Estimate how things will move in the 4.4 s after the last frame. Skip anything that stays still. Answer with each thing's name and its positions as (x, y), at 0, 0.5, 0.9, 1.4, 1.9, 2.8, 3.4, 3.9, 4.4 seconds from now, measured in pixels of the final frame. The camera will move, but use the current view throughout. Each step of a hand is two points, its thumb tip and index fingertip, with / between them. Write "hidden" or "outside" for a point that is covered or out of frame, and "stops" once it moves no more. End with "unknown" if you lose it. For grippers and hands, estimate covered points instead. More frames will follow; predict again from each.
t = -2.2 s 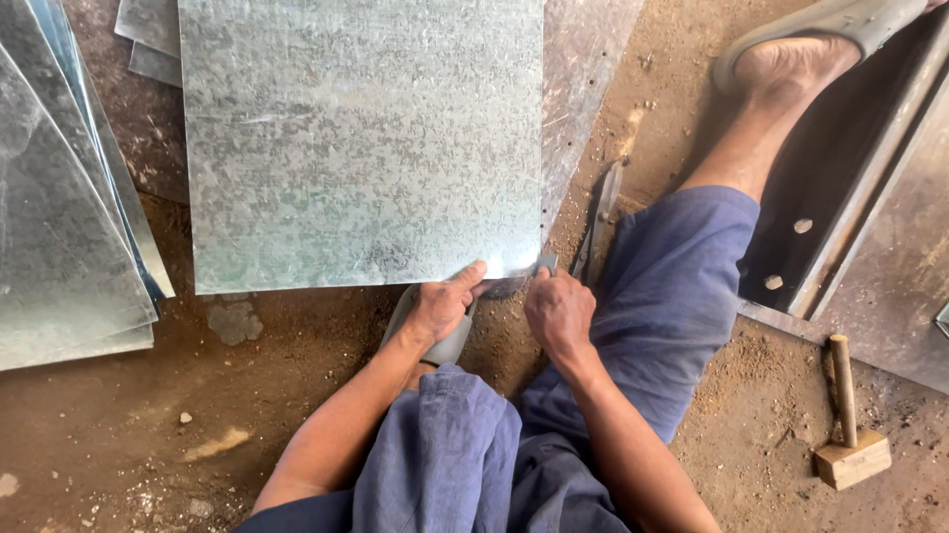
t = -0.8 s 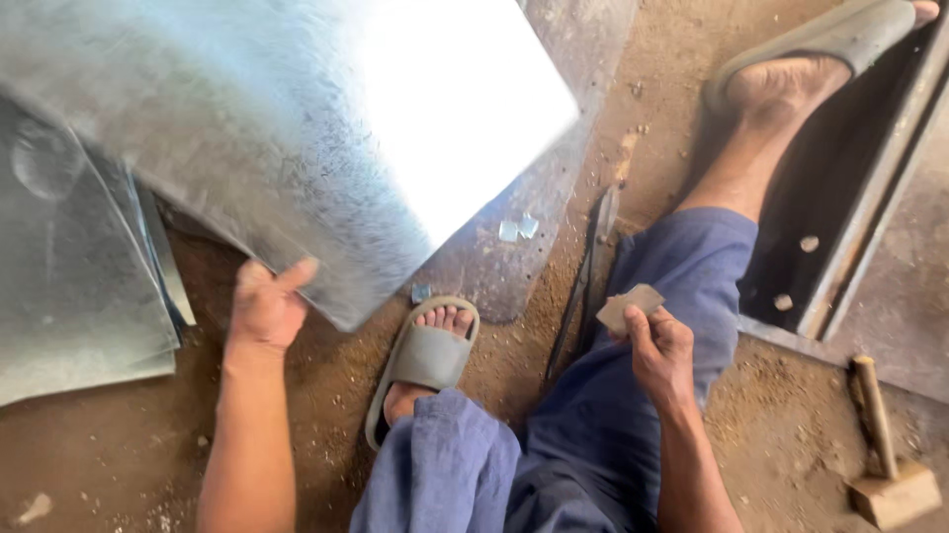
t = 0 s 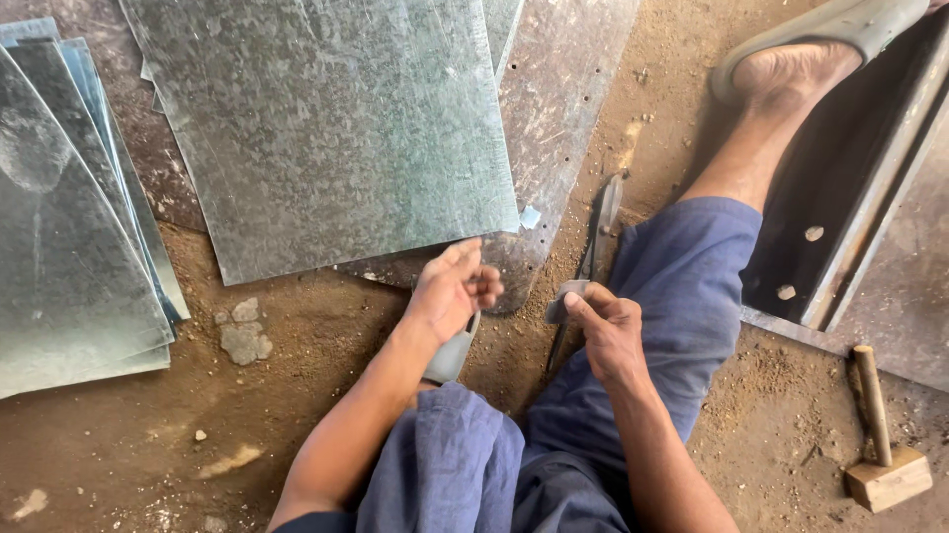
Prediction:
square galvanized metal sheet: (326, 111) (337, 131) (345, 146) (345, 146) (347, 146) (343, 146) (293, 116) (282, 110) (272, 119)
small notched metal marking gauge: (568, 301) (566, 297) (501, 291) (504, 290) (509, 310) (532, 281) (594, 315) (573, 309) (572, 320)
left hand: (475, 250)/(484, 240) (472, 266)/(485, 281) (468, 283)/(472, 264) (467, 283)/(467, 263) (470, 280)/(473, 263) (466, 280)/(466, 264) (243, 271)/(229, 242) (378, 273)/(384, 260) (404, 246)/(413, 248)
right hand: (569, 297)/(564, 291) (567, 298)/(566, 282) (526, 288)/(519, 282) (521, 282)/(516, 281) (524, 308)/(523, 300) (527, 272)/(540, 293) (598, 304)/(598, 314) (577, 301)/(574, 300) (577, 314)/(573, 306)

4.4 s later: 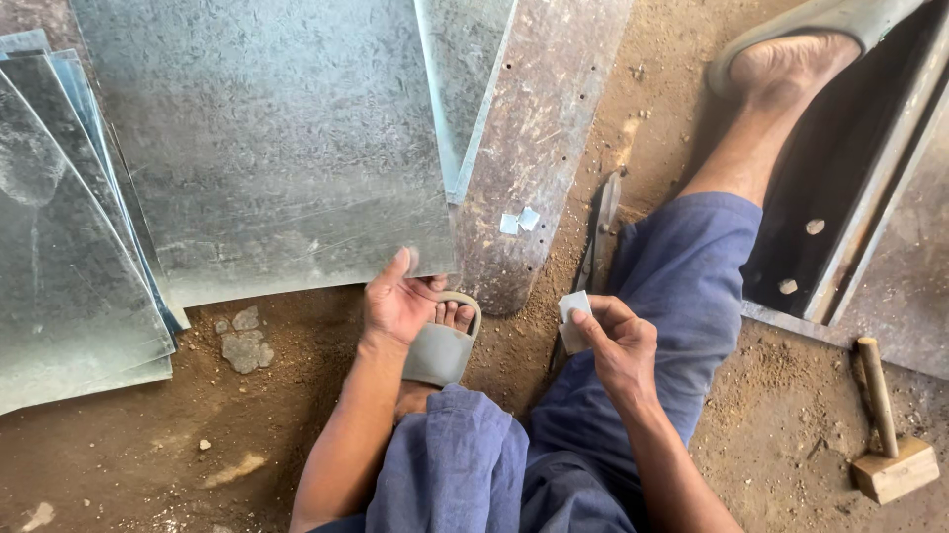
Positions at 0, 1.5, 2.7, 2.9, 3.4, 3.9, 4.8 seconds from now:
square galvanized metal sheet: (267, 126) (312, 162) (311, 151) (315, 148) (331, 119) (332, 120) (346, 150)
small notched metal marking gauge: (574, 320) (504, 294) (504, 278) (577, 279) (588, 315) (561, 297) (503, 293)
left hand: (403, 249)/(412, 251) (475, 277)/(473, 265) (469, 277)/(470, 268) (478, 281)/(482, 299) (212, 251)/(205, 246) (474, 276)/(482, 261) (473, 288)/(481, 268)
right hand: (578, 314)/(575, 305) (498, 290)/(503, 302) (510, 268)/(511, 284) (579, 264)/(588, 275) (593, 304)/(596, 306) (561, 296)/(561, 284) (529, 284)/(522, 283)

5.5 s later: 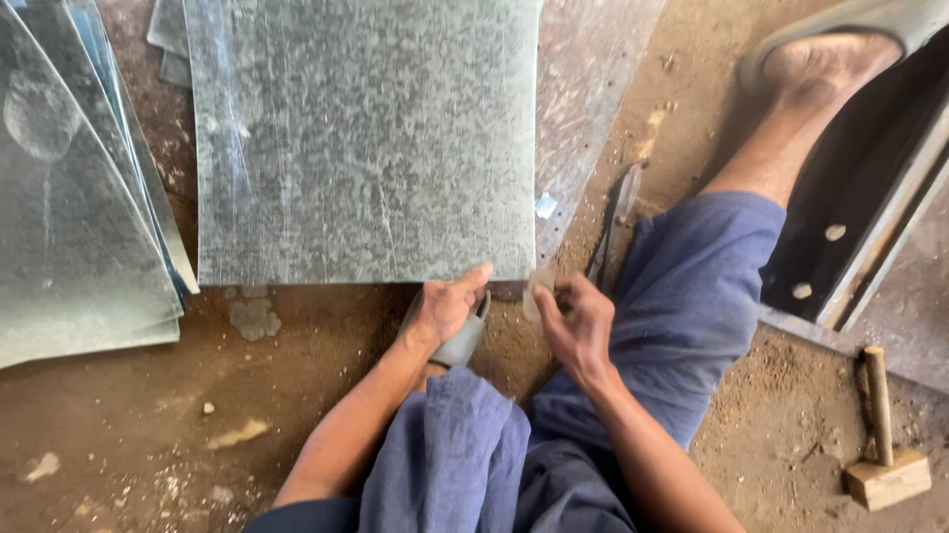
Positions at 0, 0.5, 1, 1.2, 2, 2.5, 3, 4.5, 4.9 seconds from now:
square galvanized metal sheet: (365, 126) (363, 118) (364, 114) (356, 114) outside (70, 176) stops
square galvanized metal sheet with white smudge: hidden hidden hidden hidden (373, 18) (373, 18) (348, 12) (386, 115) (384, 111)
small notched metal marking gauge: (538, 290) (549, 281) (576, 285) (586, 308) (576, 313) (555, 307) (565, 297) (533, 272) (530, 274)
left hand: (487, 266)/(484, 259) (484, 264)/(486, 265) (478, 266)/(485, 263) (454, 256)/(462, 249) (56, 313)/(46, 315) (411, 192)/(389, 172) (393, 106)/(400, 110) (493, 269)/(504, 261) (492, 262)/(499, 254)
right hand: (534, 291)/(538, 287) (546, 267)/(554, 284) (582, 273)/(590, 286) (588, 296)/(593, 306) (578, 301)/(582, 307) (558, 297)/(566, 304) (566, 290)/(571, 292) (543, 267)/(537, 271) (541, 274)/(533, 273)

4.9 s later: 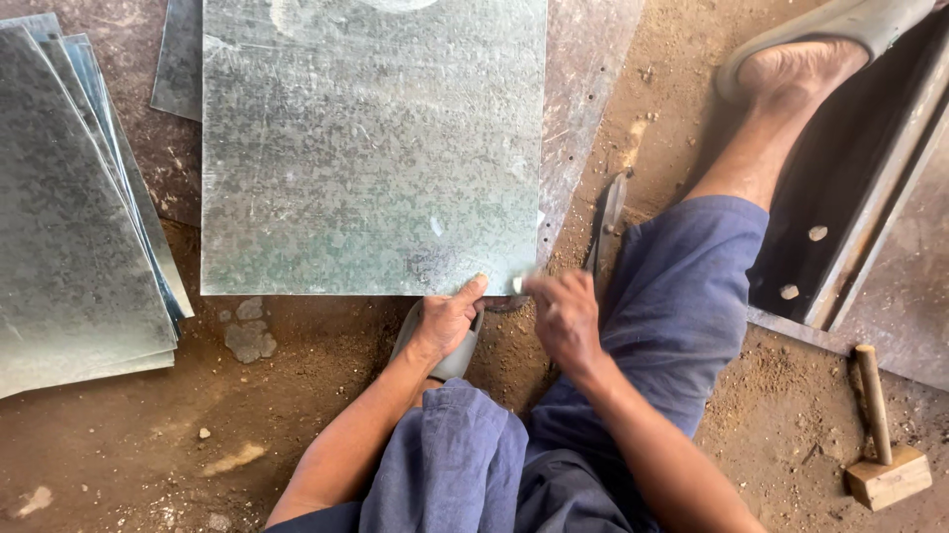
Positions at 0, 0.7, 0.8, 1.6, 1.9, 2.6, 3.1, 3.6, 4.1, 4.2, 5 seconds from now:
square galvanized metal sheet with white smudge: (372, 130) (369, 133) (371, 133) (316, 105) (334, 108) (335, 121) (356, 136) stops
small notched metal marking gauge: (522, 284) (556, 291) (560, 295) (577, 307) (578, 306) (554, 299) (508, 292) (506, 288) (506, 329) (510, 314) (497, 281)
left hand: (484, 274)/(490, 265) (487, 276)/(494, 275) (487, 275)/(491, 271) (280, 257)/(269, 255) (186, 237)/(163, 218) (454, 254)/(469, 265) (470, 282)/(475, 260) (472, 280)/(476, 272) (470, 281)/(476, 270) (472, 281)/(480, 272) (471, 278)/(474, 261)
right hand: (532, 284)/(524, 284) (559, 279)/(562, 295) (562, 281)/(566, 293) (582, 293)/(591, 308) (582, 298)/(582, 298) (558, 297)/(552, 290) (531, 287)/(526, 282) (522, 279)/(517, 279) (518, 317)/(512, 317) (523, 315)/(523, 313) (494, 283)/(504, 301)

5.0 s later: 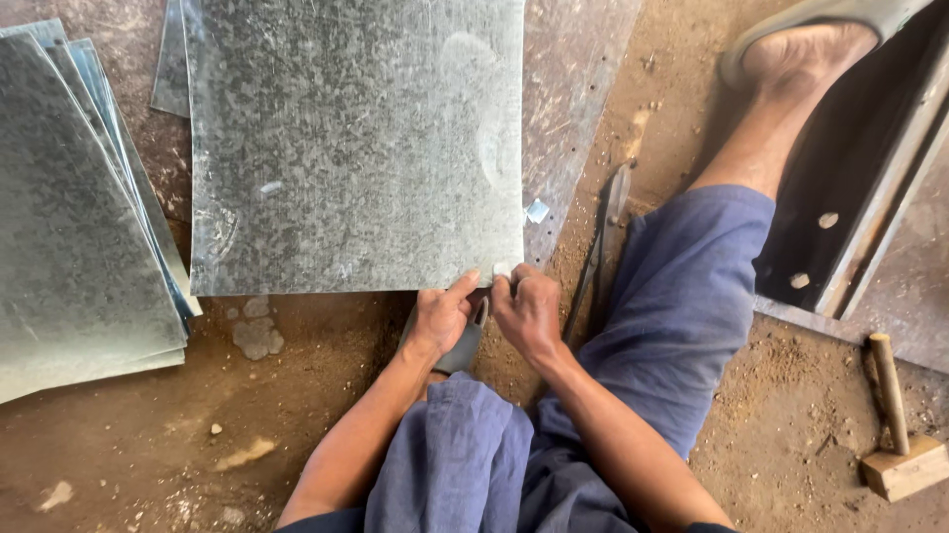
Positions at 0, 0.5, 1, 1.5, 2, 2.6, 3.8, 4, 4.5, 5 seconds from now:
square galvanized metal sheet with white smudge: (356, 130) (313, 138) (281, 110) (281, 110) (314, 145) (324, 149) (326, 149) (320, 150) stops
small notched metal marking gauge: (501, 275) (586, 305) (589, 303) (567, 304) (555, 294) (513, 269) (527, 292) (498, 272) stops
left hand: (475, 273)/(479, 256) (419, 297)/(409, 246) (166, 264)/(139, 249) (443, 245)/(456, 242) (466, 271)/(477, 258) (474, 274)/(472, 257) stops
right hand: (499, 278)/(509, 296) (590, 292)/(593, 317) (595, 297)/(590, 295) (572, 295)/(563, 297) (559, 289)/(554, 279) (523, 271)/(520, 265) (529, 289)/(539, 283) (497, 271)/(505, 272) (495, 277)/(504, 282) (497, 268)/(508, 287)

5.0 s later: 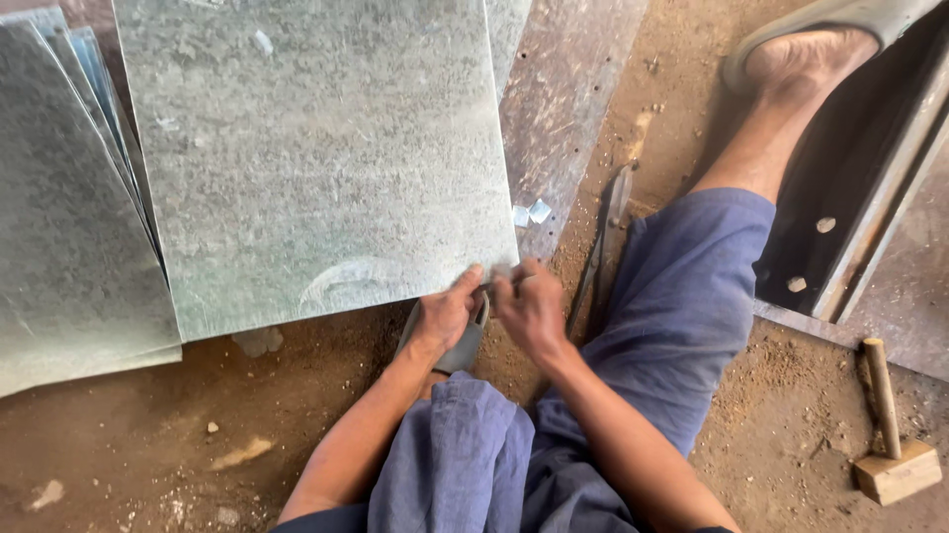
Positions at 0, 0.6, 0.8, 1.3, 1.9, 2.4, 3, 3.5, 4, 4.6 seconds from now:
square galvanized metal sheet with white smudge: (317, 148) (309, 146) (284, 79) (384, 107) (397, 107) (413, 143) (380, 135) (366, 134) stops
small notched metal marking gauge: (501, 277) (586, 302) (608, 302) (611, 290) (588, 261) (579, 267) (558, 273) (524, 280) (524, 282) (544, 293)
left hand: (477, 267)/(471, 255) (470, 279)/(472, 278) (362, 284)/(367, 240) (207, 213)/(192, 202) (455, 221)/(469, 230) (476, 252)/(495, 249) (476, 266)/(492, 253) (481, 273)/(489, 257) (480, 274)/(482, 248) (481, 272)/(485, 247)
right hand: (498, 267)/(509, 286) (587, 287)/(590, 290) (612, 290)/(612, 291) (605, 257)/(609, 262) (563, 231)/(560, 234) (574, 258)/(574, 245) (568, 277)/(567, 265) (545, 279)/(540, 274) (544, 271)/(540, 274) (541, 294)/(547, 296)

